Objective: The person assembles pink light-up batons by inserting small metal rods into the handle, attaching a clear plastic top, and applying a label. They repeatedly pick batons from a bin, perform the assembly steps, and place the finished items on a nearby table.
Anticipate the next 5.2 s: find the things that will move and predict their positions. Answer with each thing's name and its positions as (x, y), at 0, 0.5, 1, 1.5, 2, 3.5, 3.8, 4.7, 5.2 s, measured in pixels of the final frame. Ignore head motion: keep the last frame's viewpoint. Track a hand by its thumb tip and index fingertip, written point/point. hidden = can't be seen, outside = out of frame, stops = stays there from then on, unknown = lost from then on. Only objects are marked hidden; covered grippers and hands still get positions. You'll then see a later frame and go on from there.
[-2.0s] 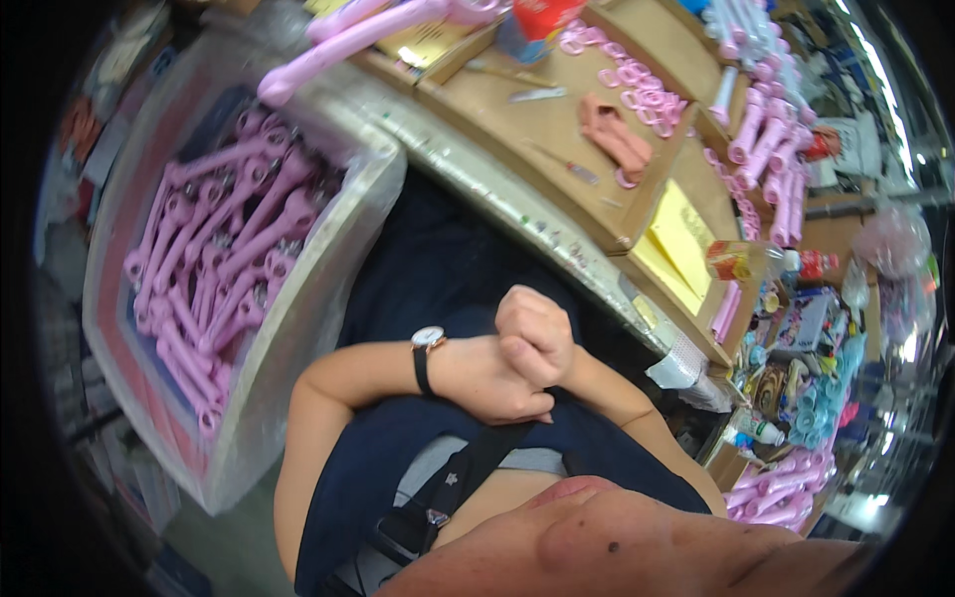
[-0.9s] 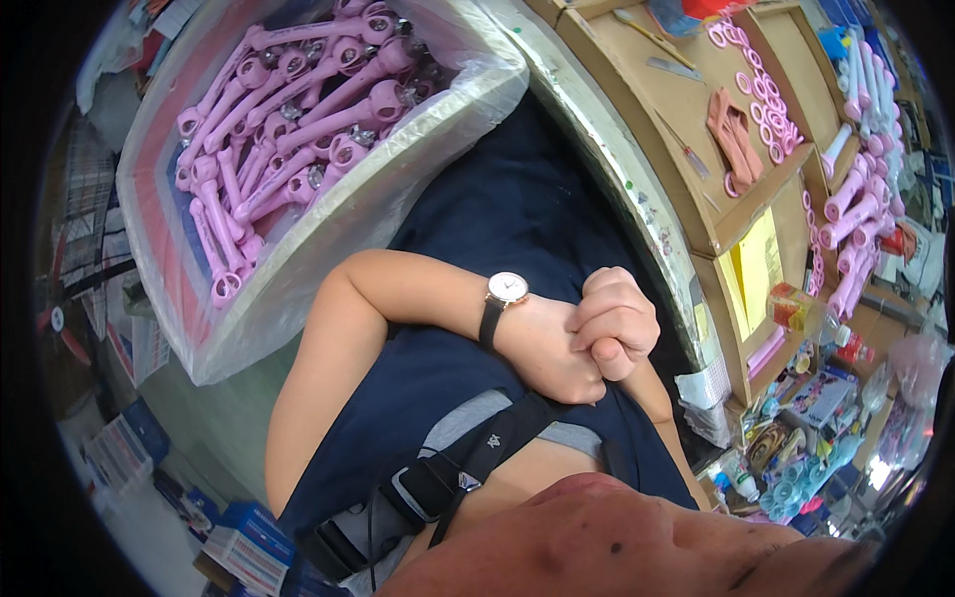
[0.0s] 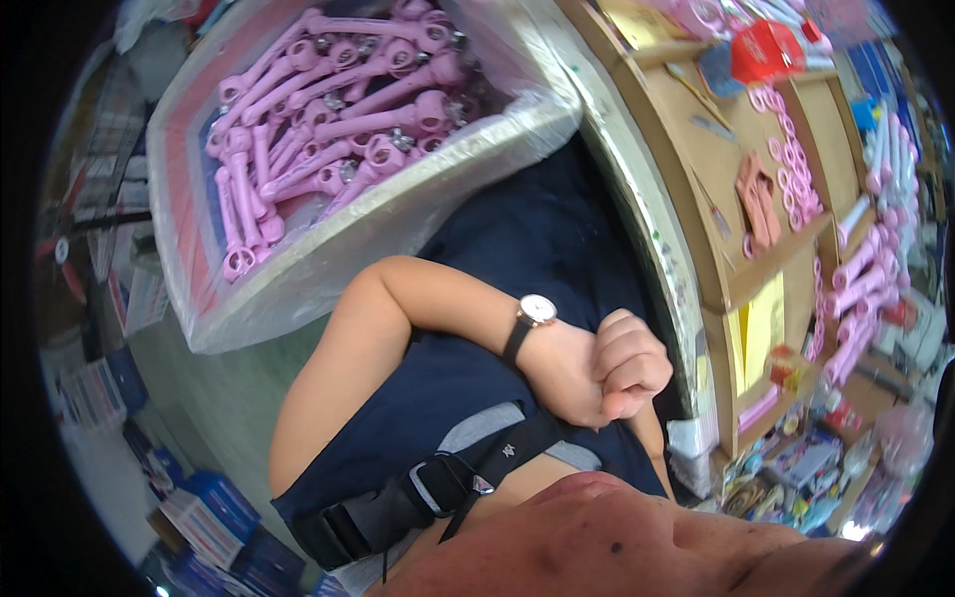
pink light-up wand with silver crown: (386, 119) (386, 119) (386, 119) (378, 125) (254, 66) (701, 218) (681, 254) (544, 114) (548, 124)
salmon wiping cloth: (758, 199) (758, 199) (758, 199) (757, 188) (792, 227) (603, 249) (702, 203) (576, 294) (556, 296)
left hand: (599, 405)/(605, 400) (463, 211)/(469, 202) (341, 129)/(341, 121) (327, 178)/(325, 167) (296, 210)/(304, 166) (592, 305)/(601, 260) (590, 306)/(606, 255) (582, 117)/(573, 86) (598, 159)/(600, 78)
right hand: (609, 415)/(602, 386) (645, 283)/(612, 294) (694, 328)/(680, 337) (744, 188)/(755, 196) (816, 219)/(805, 208) (629, 220)/(631, 211) (774, 219)/(765, 196) (563, 281)/(572, 256) (621, 260)/(575, 248)

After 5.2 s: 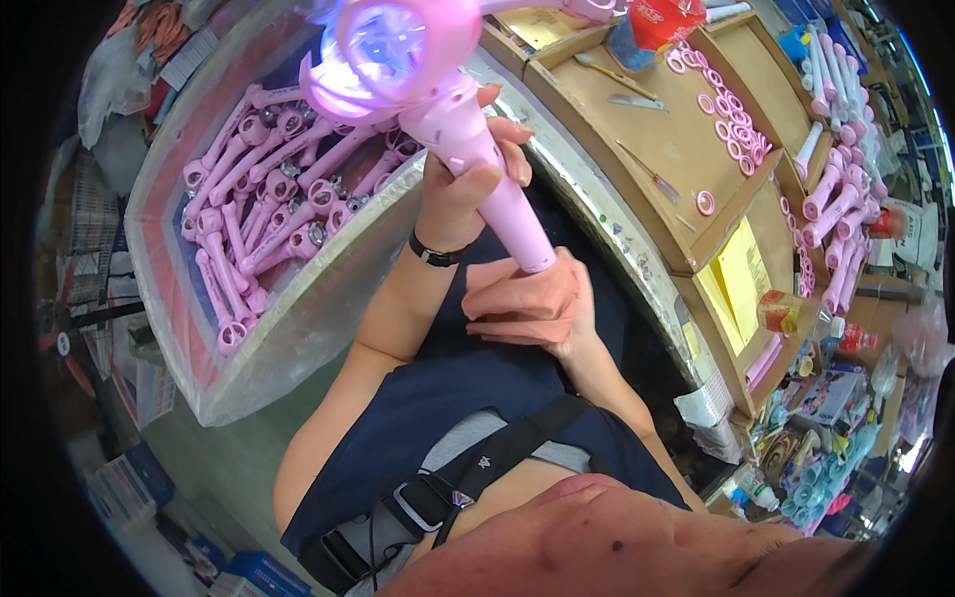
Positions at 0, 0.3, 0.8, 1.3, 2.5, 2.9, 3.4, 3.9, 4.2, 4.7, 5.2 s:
pink light-up wand with silver crown: (466, 142) (444, 152) (443, 150) (459, 180) (528, 242) (544, 266) (551, 271) (535, 249) (513, 273) (504, 248) (535, 249)
salmon wiping cloth: (522, 301) (568, 284) (533, 325) (635, 256) (634, 202) (577, 218) (618, 248) (641, 226) (560, 206) (542, 195) (651, 207)
left hand: (502, 158)/(492, 87) (436, 131)/(467, 121) (403, 112)/(455, 79) (425, 119)/(486, 123) (524, 178)/(551, 198) (540, 215)/(570, 223) (559, 266)/(561, 227) (538, 207)/(542, 185) (541, 232)/(549, 207) (530, 223)/(487, 165) (549, 219)/(530, 158)
right hand: (575, 252)/(529, 251) (577, 270)/(571, 240) (571, 277)/(531, 279) (684, 259)/(652, 213) (616, 192)/(585, 164) (694, 187)/(615, 159) (685, 245)/(591, 177) (591, 233)/(613, 186) (546, 225)/(569, 195) (520, 239)/(566, 198) (634, 230)/(614, 204)

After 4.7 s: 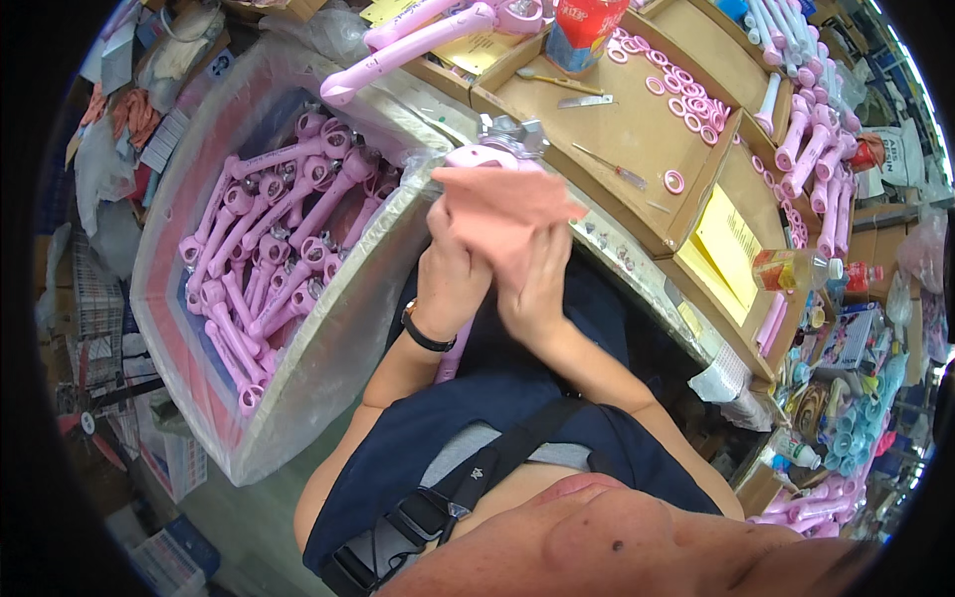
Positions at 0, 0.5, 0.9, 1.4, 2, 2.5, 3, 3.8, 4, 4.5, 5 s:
pink light-up wand with silver crown: (480, 269) (508, 263) (501, 253) (464, 244) (464, 231) (477, 240) (487, 232) (441, 226) (393, 219) (392, 228) (390, 228)
salmon wiping cloth: (504, 212) (609, 198) (556, 248) (688, 159) (649, 156) stops
left hand: (500, 240)/(450, 195) (512, 232)/(487, 180) (490, 223)/(512, 194) (428, 198)/(494, 190) (418, 175)/(490, 174) (440, 186)/(507, 190) (513, 230)/(451, 156) (450, 229)/(425, 171) (347, 210)/(379, 164) (336, 223)/(380, 178) (339, 217)/(381, 183)
right hand: (495, 257)/(526, 210) (597, 224)/(576, 204) (591, 202)/(560, 178) (730, 143)/(711, 132) (549, 206)/(565, 170) (515, 198)/(542, 136) (519, 196)/(555, 142) (678, 197)/(692, 178) (727, 214)/(739, 209) (721, 226)/(736, 214) (719, 223)/(734, 207)

